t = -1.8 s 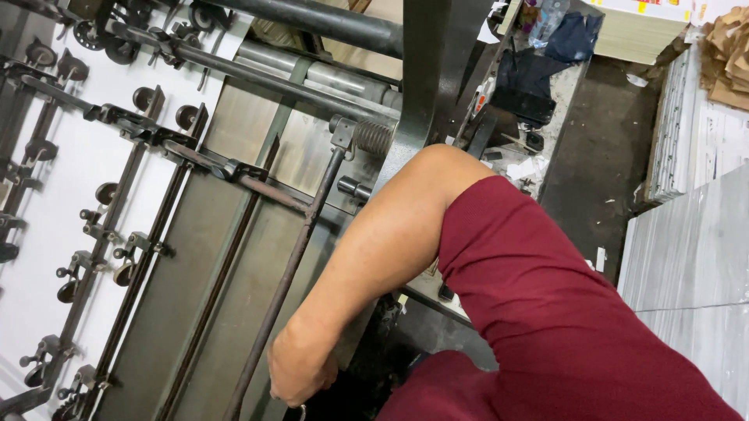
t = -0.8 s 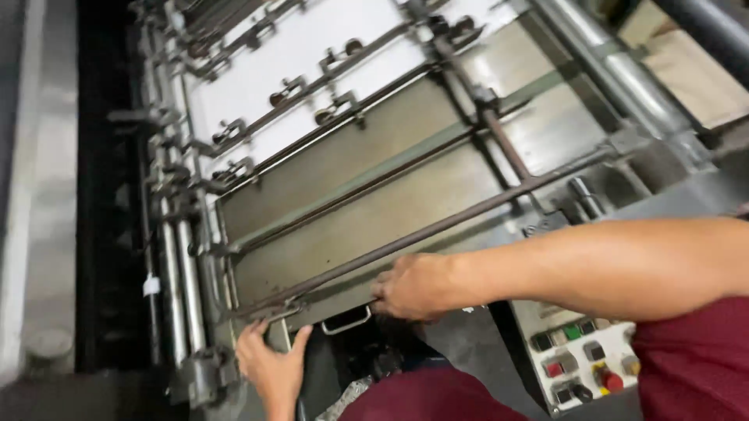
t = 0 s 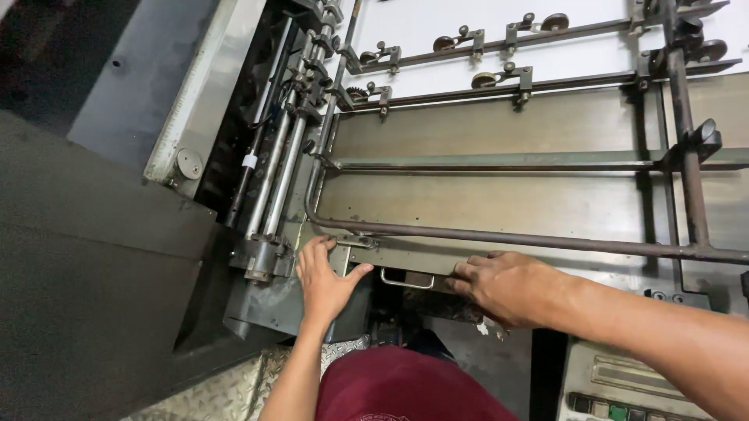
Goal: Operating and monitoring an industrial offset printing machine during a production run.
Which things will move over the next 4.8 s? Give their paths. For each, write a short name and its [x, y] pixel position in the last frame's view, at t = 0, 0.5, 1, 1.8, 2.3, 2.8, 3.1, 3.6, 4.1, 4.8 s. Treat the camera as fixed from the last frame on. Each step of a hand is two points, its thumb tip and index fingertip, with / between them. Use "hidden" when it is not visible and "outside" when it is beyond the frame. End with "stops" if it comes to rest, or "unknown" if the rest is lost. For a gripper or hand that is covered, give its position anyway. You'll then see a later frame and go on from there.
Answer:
right hand: [485, 302]/[455, 281] [483, 302]/[451, 280] [489, 301]/[451, 279] [486, 305]/[444, 279] [497, 313]/[445, 279] [494, 307]/[447, 278] [493, 307]/[444, 277] [494, 304]/[447, 277] [498, 308]/[445, 278] [495, 310]/[443, 277]

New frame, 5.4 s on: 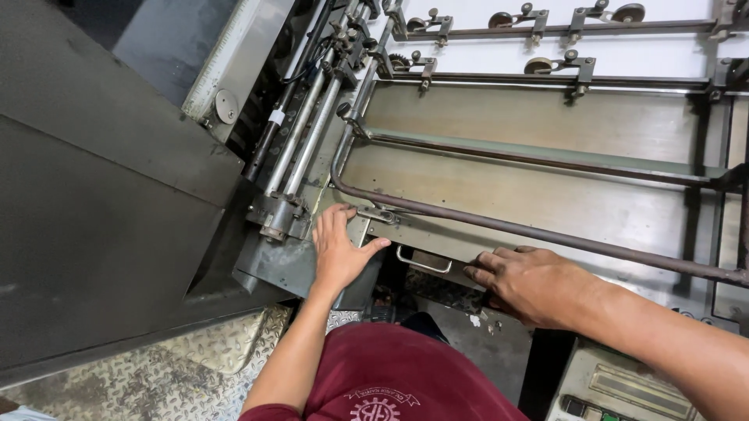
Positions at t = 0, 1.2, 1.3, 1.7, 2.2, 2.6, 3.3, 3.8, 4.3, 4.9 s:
left hand: [387, 242]/[352, 210] [399, 225]/[369, 197] [397, 225]/[366, 197] [394, 230]/[363, 202] [393, 231]/[362, 202] [391, 230]/[361, 201] [391, 229]/[361, 199] [389, 230]/[359, 203] [390, 235]/[356, 205] [393, 239]/[357, 206]
right hand: [520, 308]/[471, 264] [521, 278]/[497, 251] [523, 279]/[502, 254] [514, 281]/[504, 262] [511, 281]/[499, 262] [513, 286]/[499, 263] [518, 284]/[509, 262] [508, 279]/[500, 262] [500, 280]/[489, 262] [506, 297]/[478, 266]

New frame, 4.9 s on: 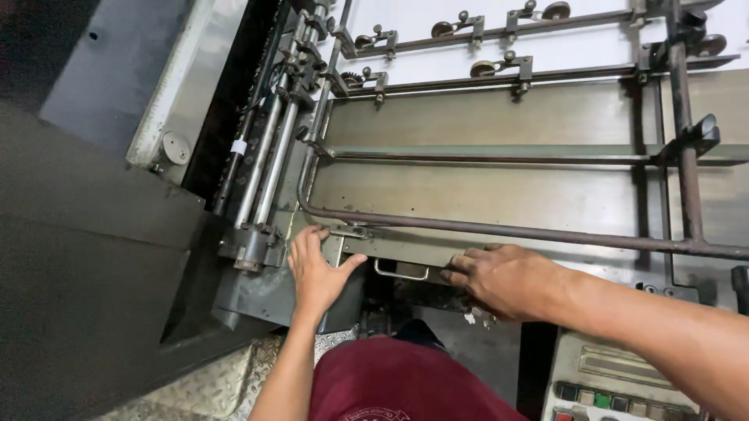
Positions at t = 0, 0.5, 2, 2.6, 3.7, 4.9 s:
right hand: [478, 298]/[448, 272] [480, 297]/[447, 272] [483, 301]/[446, 273] [484, 301]/[443, 271] [489, 300]/[444, 270] [484, 284]/[451, 265]

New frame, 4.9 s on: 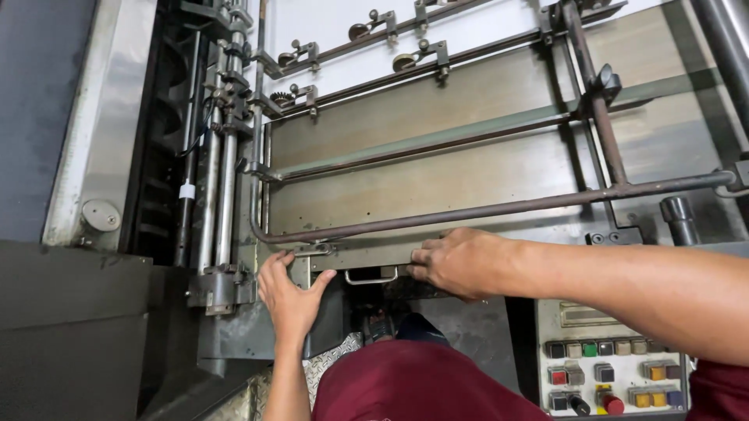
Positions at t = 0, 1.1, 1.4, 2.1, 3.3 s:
right hand: [448, 280]/[414, 267] [444, 284]/[413, 273] [444, 287]/[413, 275] [448, 291]/[409, 274] [457, 296]/[408, 274]

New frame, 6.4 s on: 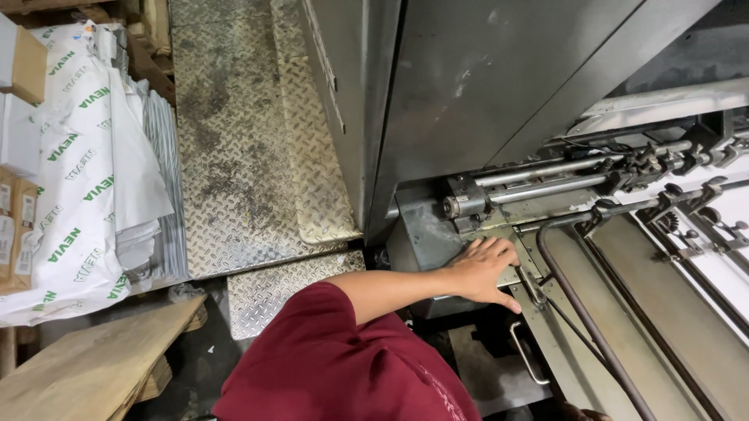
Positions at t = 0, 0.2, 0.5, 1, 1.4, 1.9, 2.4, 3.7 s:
left hand: [516, 313]/[513, 264] [517, 309]/[513, 260] [515, 272]/[515, 226] [521, 262]/[527, 214] stops

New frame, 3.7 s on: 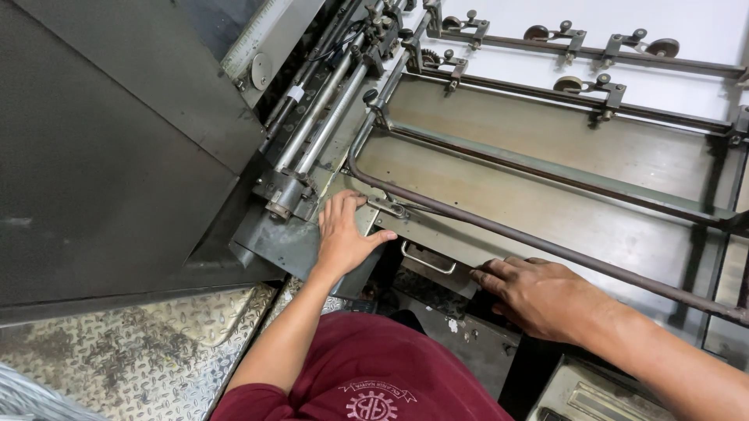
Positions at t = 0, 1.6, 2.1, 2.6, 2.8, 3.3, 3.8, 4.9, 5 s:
right hand: [515, 306]/[479, 270] [527, 302]/[517, 283] [527, 307]/[516, 288] [523, 306]/[513, 287] [527, 307]/[516, 285] [522, 305]/[511, 284] [522, 301]/[512, 284] [535, 301]/[523, 281] [535, 301]/[524, 280]

